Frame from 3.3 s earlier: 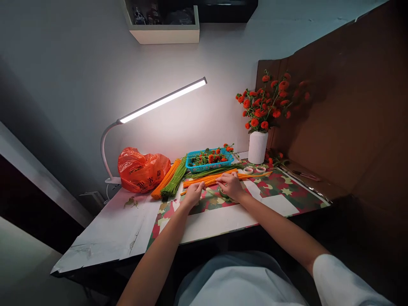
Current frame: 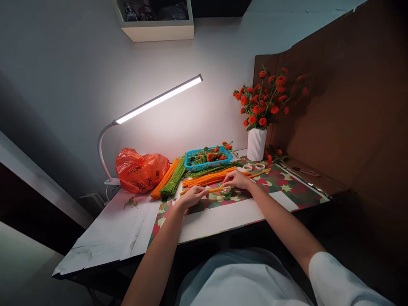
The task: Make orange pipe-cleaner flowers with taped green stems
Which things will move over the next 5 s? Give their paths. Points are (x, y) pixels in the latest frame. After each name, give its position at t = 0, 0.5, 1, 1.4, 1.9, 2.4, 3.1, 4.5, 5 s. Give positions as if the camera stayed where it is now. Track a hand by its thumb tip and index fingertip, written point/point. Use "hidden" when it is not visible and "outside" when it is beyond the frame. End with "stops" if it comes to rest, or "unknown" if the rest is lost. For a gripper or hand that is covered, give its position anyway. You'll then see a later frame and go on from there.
orange pipe cleaner: (216, 190) (214, 182) (214, 181) (215, 182) (217, 190) (217, 191) (215, 183) stops
left hand: (210, 190)/(207, 200) (203, 181)/(204, 190) (203, 179)/(203, 188) (206, 183)/(203, 192) (209, 191)/(206, 200) (210, 191)/(206, 201) (205, 183)/(201, 193) stops
right hand: (222, 186)/(223, 185) (217, 179)/(219, 182) (217, 179)/(218, 179) (221, 182)/(221, 181) (226, 188)/(227, 189) (225, 188)/(226, 188) (220, 181)/(221, 182) stops

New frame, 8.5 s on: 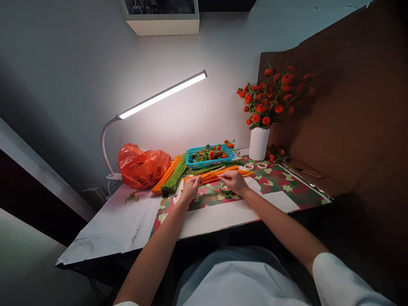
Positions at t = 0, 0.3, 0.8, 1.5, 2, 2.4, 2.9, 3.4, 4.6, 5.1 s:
orange pipe cleaner: (214, 179) (216, 180) (217, 186) (216, 184) (214, 180) (215, 179) (216, 188) (214, 179) (217, 184) (217, 183)
left hand: (202, 175)/(201, 185) (206, 182)/(204, 191) (210, 186)/(206, 194) (208, 185)/(204, 193) (204, 179)/(202, 188) (205, 179)/(203, 188) (210, 187)/(205, 196) (202, 176)/(201, 185) (209, 185)/(197, 192) (209, 184)/(199, 194)

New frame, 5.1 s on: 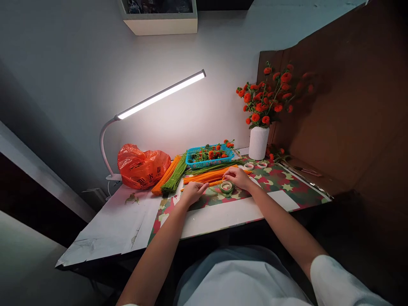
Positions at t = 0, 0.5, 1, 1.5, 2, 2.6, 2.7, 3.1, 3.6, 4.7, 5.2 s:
left hand: (209, 184)/(199, 193) (200, 175)/(196, 187) (203, 177)/(195, 187) (200, 178)/(194, 190) (199, 176)/(193, 187) (202, 180)/(194, 190) (203, 180)/(194, 190) (199, 177)/(194, 188) (198, 175)/(194, 185) (204, 180)/(195, 190) (203, 177)/(198, 189)
right hand: (225, 175)/(223, 178) (220, 175)/(219, 174) (224, 177)/(225, 179) (222, 176)/(224, 178) (222, 180)/(225, 182) (224, 181)/(224, 181) (223, 180)/(224, 180) (222, 173)/(222, 176) (219, 173)/(217, 173) (224, 179)/(225, 178) (228, 174)/(226, 177)

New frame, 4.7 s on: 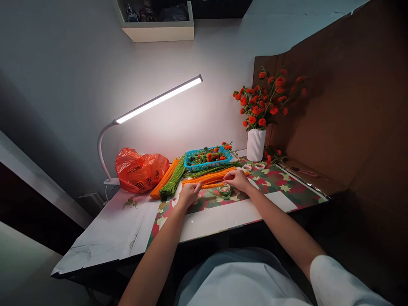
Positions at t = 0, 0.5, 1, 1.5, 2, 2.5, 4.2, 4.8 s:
right hand: (223, 182)/(224, 180) (226, 176)/(224, 179) (223, 172)/(225, 171) (225, 174)/(225, 174) (218, 180)/(219, 180) (224, 187)/(224, 189) (221, 178)/(221, 175) (222, 181)/(225, 181)

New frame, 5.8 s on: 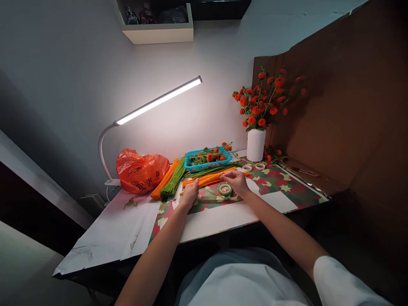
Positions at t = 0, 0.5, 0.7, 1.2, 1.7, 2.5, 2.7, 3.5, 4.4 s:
right hand: (221, 177)/(223, 177) (228, 184)/(226, 183) (229, 187)/(227, 184) (228, 188)/(226, 183) (224, 182)/(229, 179) (227, 173)/(230, 171) (226, 176)/(227, 171) (224, 179)/(224, 186) (224, 181)/(229, 185)

